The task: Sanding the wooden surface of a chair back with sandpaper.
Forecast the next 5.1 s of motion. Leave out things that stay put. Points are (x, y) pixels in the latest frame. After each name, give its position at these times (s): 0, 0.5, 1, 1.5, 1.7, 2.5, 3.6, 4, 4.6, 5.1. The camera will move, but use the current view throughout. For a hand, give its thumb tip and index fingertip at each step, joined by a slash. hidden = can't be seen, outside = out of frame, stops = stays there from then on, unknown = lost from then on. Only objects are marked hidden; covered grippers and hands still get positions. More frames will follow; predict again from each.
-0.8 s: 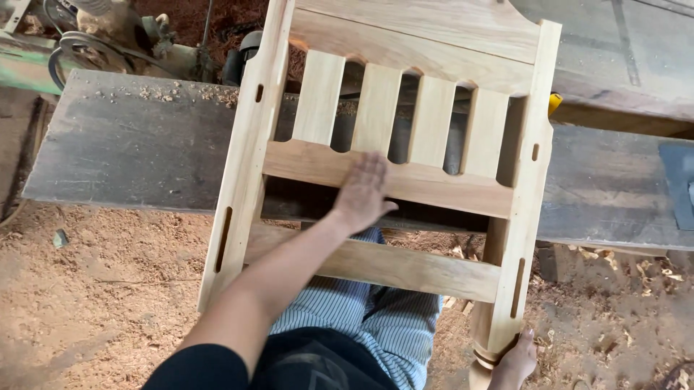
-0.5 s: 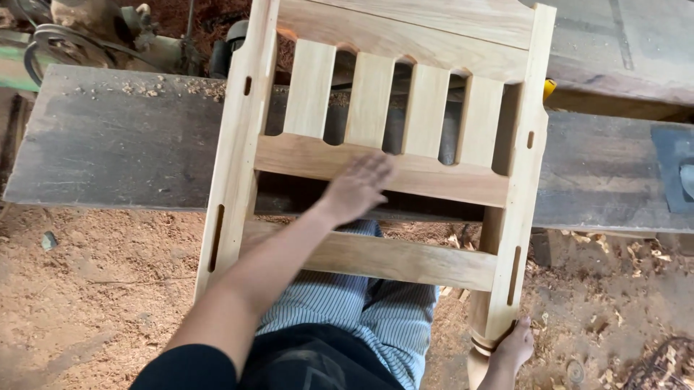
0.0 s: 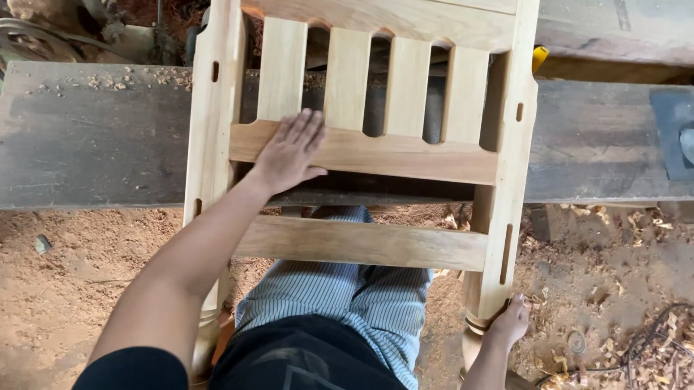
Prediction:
small dark folded piece of sandpaper: hidden (440, 227) (377, 174) (307, 162) (386, 173) (280, 153) (349, 169) (288, 161) (349, 165) (401, 168)
left hand: (327, 169)/(326, 120) (314, 156)/(318, 107) (232, 108)/(179, 80) (233, 106)/(181, 79) (233, 105)/(179, 80) (229, 106)/(177, 86) stops
right hand: (524, 298)/(505, 299) (434, 224)/(448, 223) (361, 178)/(377, 162) (300, 170)/(321, 158) (368, 176)/(388, 166) (276, 163)/(295, 149) (333, 171)/(350, 160) (283, 167)/(303, 157) (255, 159)/(267, 152) (388, 169)/(409, 150)

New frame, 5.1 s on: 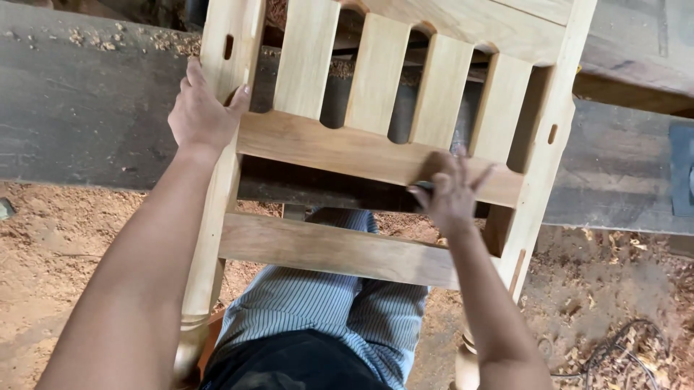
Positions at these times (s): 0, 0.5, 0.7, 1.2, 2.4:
small dark folded piece of sandpaper: (424, 185) (417, 184) (416, 182) (422, 182) (500, 184)
right hand: (410, 184)/(436, 168) (409, 185)/(425, 176) (403, 184)/(425, 174) (402, 183)/(428, 174) (495, 171)/(511, 176)

